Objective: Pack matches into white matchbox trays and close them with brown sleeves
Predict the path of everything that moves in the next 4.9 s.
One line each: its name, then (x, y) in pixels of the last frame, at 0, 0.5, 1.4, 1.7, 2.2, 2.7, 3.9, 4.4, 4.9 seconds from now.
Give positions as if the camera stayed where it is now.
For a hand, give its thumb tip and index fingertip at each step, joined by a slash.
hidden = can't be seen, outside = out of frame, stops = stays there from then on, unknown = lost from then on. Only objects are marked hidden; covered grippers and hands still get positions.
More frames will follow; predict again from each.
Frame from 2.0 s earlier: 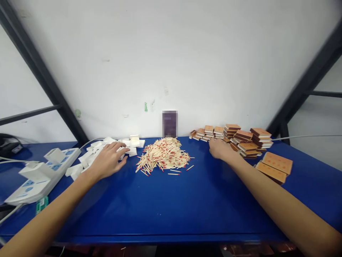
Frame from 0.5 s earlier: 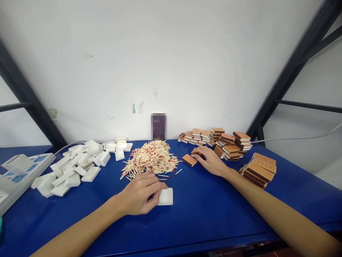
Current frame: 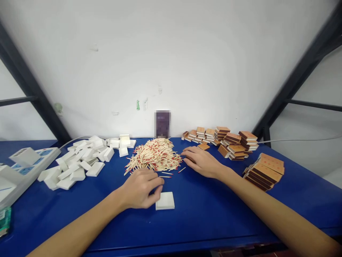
bunch of red-tipped matches: hidden (167, 175) (167, 180) (169, 180) (168, 182) stops
left hand: (161, 185)/(163, 186) (144, 164)/(145, 167) (164, 183)/(160, 183) (165, 185)/(168, 184) (152, 173)/(158, 174) (152, 173)/(155, 173) (163, 171)/(163, 172) (165, 174)/(166, 175) (153, 179)/(156, 178)
right hand: (185, 159)/(182, 157) (186, 168)/(183, 170) (176, 181)/(179, 184) (173, 178)/(176, 181) (172, 181)/(172, 184) (173, 183)/(173, 185) (169, 176)/(166, 173) (168, 176)/(168, 177) (174, 179)/(170, 182)

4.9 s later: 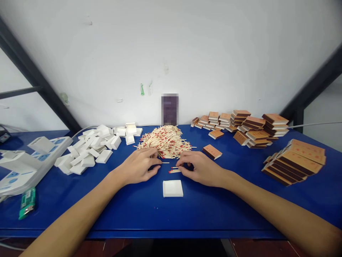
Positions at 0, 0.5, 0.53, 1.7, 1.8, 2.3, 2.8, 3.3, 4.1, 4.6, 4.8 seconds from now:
bunch of red-tipped matches: (175, 171) (174, 170) (174, 170) (174, 172) (174, 172) (174, 172) (174, 178) (174, 175) (170, 189) (174, 181) (174, 181)
bunch of red-tipped matches: hidden hidden hidden hidden hidden hidden (142, 159) (143, 161) (162, 168) (169, 167) (170, 168)
left hand: (159, 166)/(162, 166) (163, 170)/(173, 171) (163, 169)/(171, 169) (165, 172)/(166, 174) (164, 171)/(165, 173) (147, 149)/(147, 151) (136, 158)/(139, 160) (145, 163)/(147, 163) (161, 169)/(160, 170) (166, 168)/(166, 169) (167, 168)/(169, 167)
right hand: (181, 167)/(177, 169) (178, 170)/(175, 171) (178, 170)/(175, 170) (184, 169)/(179, 170) (183, 168)/(178, 170) (178, 173)/(178, 174) (179, 180)/(178, 180) (180, 176)/(179, 177) (176, 190)/(175, 191) (177, 175)/(177, 177) (177, 168)/(179, 170)

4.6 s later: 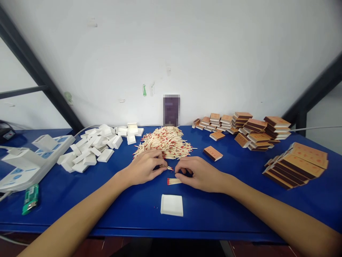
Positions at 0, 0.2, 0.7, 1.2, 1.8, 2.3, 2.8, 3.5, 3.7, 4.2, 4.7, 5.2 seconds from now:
left hand: (166, 169)/(166, 169) (168, 168)/(170, 168) (164, 166)/(165, 166) (164, 166)/(165, 167) (170, 165)/(170, 165) (161, 165)/(164, 166) (163, 160)/(165, 161) (163, 166)/(163, 166) (162, 168)/(164, 168) (160, 167)/(163, 170) (159, 168)/(162, 171) (161, 166)/(159, 169)
right hand: (178, 175)/(178, 177) (177, 169)/(179, 170) (174, 171)/(175, 172) (179, 165)/(179, 168) (177, 161)/(177, 162) (176, 164)/(173, 164) (182, 162)/(173, 164) (177, 163)/(177, 168) (179, 163)/(177, 168) (180, 170)/(173, 168) (182, 166)/(171, 169) (184, 165)/(171, 167)

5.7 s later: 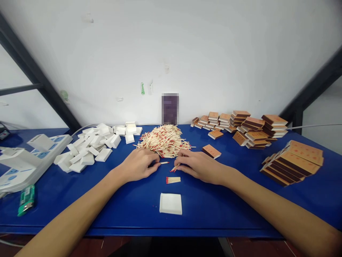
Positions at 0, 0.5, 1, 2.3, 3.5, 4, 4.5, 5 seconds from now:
bunch of red-tipped matches: (173, 180) (173, 180) (173, 180) (173, 180) (173, 177) (173, 173) (173, 172) (176, 169)
left hand: (160, 164)/(156, 165) (159, 164)/(166, 163) (162, 167)/(163, 167) (169, 165)/(167, 167) (170, 184)/(170, 172) (169, 177)/(168, 174) (168, 173)/(167, 174) (171, 221)/(173, 198)
right hand: (178, 168)/(176, 168) (175, 170)/(174, 168) (177, 166)/(171, 166) (173, 159)/(174, 160) (176, 182)/(171, 178) (175, 177)/(171, 173) (174, 172)/(174, 175) (179, 170)/(179, 171)

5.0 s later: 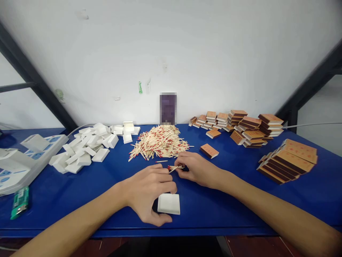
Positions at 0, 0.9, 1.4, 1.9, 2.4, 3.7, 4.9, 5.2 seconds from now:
white matchbox tray: (169, 203) (171, 188) (171, 188) (170, 186) (170, 187) (169, 189) (172, 183) (171, 178)
bunch of red-tipped matches: (175, 168) (173, 169) (172, 168) (173, 169) (174, 168) (170, 190) (171, 186) (170, 180)
left hand: (170, 221)/(171, 198) (170, 173)/(168, 171) (167, 168)/(169, 170) (170, 190)/(172, 187) (158, 161)/(163, 163) (166, 199)/(165, 185) (169, 193)/(168, 185) (169, 188)/(163, 175)
right hand: (178, 170)/(177, 171) (173, 171)/(172, 170) (172, 170)/(171, 172) (174, 169)/(173, 171) (176, 169)/(174, 172) (181, 194)/(179, 190) (183, 171)/(183, 172) (181, 175)/(182, 176)

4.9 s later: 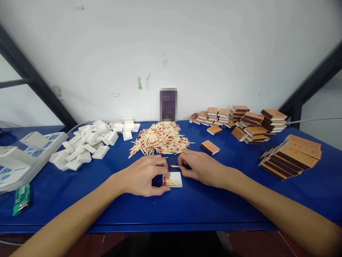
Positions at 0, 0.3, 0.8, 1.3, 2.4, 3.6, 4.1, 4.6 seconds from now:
few red-tipped matches: hidden hidden hidden hidden (178, 161) (173, 164) (173, 165) (171, 166)
left hand: (169, 189)/(168, 181) (168, 185)/(163, 172) (168, 183)/(167, 172) (167, 176)/(167, 169) (161, 163)/(158, 167) (161, 164)/(166, 162) (161, 164)/(166, 163) (157, 158)/(159, 156)
right hand: (183, 168)/(183, 169) (182, 172)/(182, 172) (181, 161)/(184, 164) (184, 154)/(180, 152) (180, 157)/(173, 160) (176, 163)/(178, 166) (179, 163)/(180, 165) (176, 166)/(176, 168)

